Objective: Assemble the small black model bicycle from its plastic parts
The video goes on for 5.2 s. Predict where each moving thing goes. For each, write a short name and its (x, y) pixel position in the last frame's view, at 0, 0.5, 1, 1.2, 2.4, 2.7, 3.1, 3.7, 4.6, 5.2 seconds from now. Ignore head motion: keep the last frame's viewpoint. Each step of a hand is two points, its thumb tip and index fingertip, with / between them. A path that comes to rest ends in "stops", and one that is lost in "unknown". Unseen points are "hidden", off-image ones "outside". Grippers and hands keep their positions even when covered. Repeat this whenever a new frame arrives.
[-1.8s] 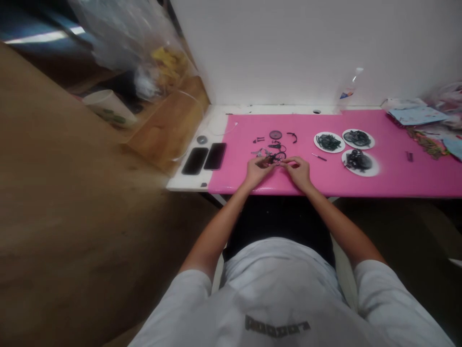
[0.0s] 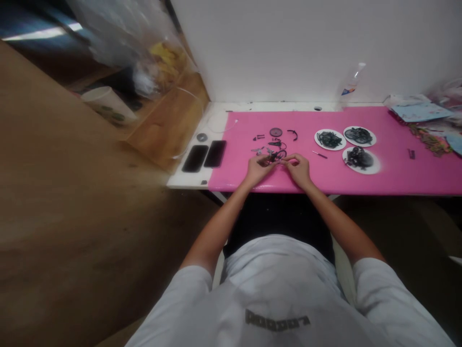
right hand: (281, 159)/(283, 161) (281, 159)/(283, 160) (282, 157)/(284, 164) (283, 155)/(282, 168) (285, 154)/(285, 156) (287, 153)/(287, 152) (281, 159)/(281, 158) (282, 157)/(279, 163) stops

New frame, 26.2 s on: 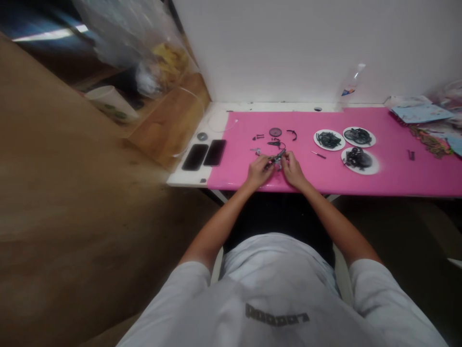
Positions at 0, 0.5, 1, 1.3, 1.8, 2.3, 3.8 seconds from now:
small black model bicycle: (276, 158) (278, 160) (282, 160) (285, 157) (281, 157) (277, 157) (244, 144)
left hand: (275, 163)/(275, 159) (274, 164)/(277, 158) (276, 165)/(282, 159) (274, 157)/(270, 141) (277, 155)/(276, 147) (279, 154)/(276, 152) (245, 137)/(242, 137)
right hand: (281, 157)/(281, 158) (287, 154)/(283, 162) (283, 155)/(281, 158) (289, 150)/(288, 152) (286, 152)/(285, 152) (280, 158)/(281, 151) (275, 174)/(275, 163)

